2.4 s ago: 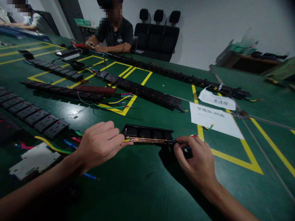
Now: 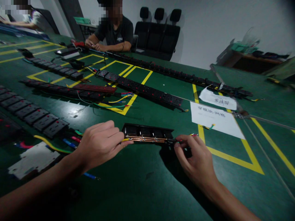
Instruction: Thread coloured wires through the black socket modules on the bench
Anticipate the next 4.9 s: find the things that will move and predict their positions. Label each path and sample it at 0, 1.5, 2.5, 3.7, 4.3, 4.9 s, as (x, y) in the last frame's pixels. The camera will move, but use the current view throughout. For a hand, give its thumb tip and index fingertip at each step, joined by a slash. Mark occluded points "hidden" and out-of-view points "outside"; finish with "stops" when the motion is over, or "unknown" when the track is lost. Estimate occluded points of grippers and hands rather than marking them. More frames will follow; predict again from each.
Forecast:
left hand: (130, 140)/(116, 146) (130, 140)/(116, 146) (127, 137)/(117, 145) (127, 136)/(117, 145) (125, 137)/(116, 146) (125, 138)/(115, 146)

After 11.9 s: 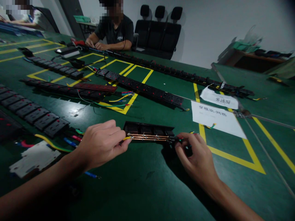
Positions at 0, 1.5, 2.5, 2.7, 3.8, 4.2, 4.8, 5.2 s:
short black socket module with copper rails and coloured wires: (149, 133) (149, 133) (149, 133) (149, 133) (151, 137) (155, 147) (156, 148) (160, 153)
left hand: (127, 137)/(116, 146) (128, 138)/(117, 145) (129, 137)/(117, 145) (128, 139)/(117, 146) (133, 141)/(122, 148) (136, 147)/(125, 153) (129, 144)/(127, 144) (134, 144)/(132, 146)
right hand: (178, 143)/(176, 139) (178, 143)/(176, 139) (178, 143)/(176, 139) (178, 143)/(176, 140) (187, 142)/(184, 136) (187, 143)/(194, 146) (185, 156)/(188, 155) (189, 159)/(193, 162)

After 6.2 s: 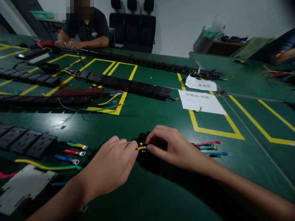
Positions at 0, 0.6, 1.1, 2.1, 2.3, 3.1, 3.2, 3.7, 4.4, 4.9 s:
short black socket module with copper rails and coloured wires: (164, 149) (162, 148) (162, 148) (154, 141) (139, 134) (138, 129) (139, 129) (140, 128) (141, 127) (141, 135)
left hand: (136, 151)/(134, 159) (137, 151)/(134, 160) (136, 152)/(133, 161) (128, 138)/(126, 145) (116, 126)/(115, 130) (111, 132)/(110, 130) (112, 131)/(110, 129) (116, 128)/(118, 125) (114, 127)/(120, 126) (122, 132)/(120, 127)
right hand: (150, 147)/(146, 147) (149, 146)/(148, 146) (148, 145)/(149, 147) (158, 146)/(154, 136) (179, 141)/(171, 127) (184, 128)/(184, 129) (183, 130)/(181, 126) (179, 130)/(177, 130) (178, 129)/(176, 131) (176, 125)/(179, 131)

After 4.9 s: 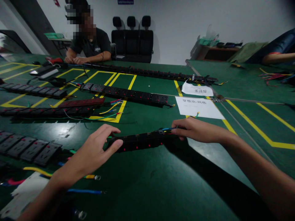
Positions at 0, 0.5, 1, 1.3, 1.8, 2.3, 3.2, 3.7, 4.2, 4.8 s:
short black socket module with copper rails and coloured wires: (139, 142) (133, 139) (127, 137) (127, 136) (126, 137) (117, 134) stops
left hand: (121, 140)/(120, 134) (121, 147)/(123, 129) (126, 148)/(132, 131) (126, 147)/(132, 131) (126, 146)/(132, 132) (120, 142)/(123, 127) stops
right hand: (172, 131)/(176, 137) (166, 138)/(175, 145) (166, 120)/(176, 128) (167, 120)/(177, 128) (165, 122)/(176, 131) (161, 129)/(173, 137) (160, 138)/(157, 134) (159, 137)/(159, 134) (162, 140)/(160, 135) (161, 137)/(159, 134)

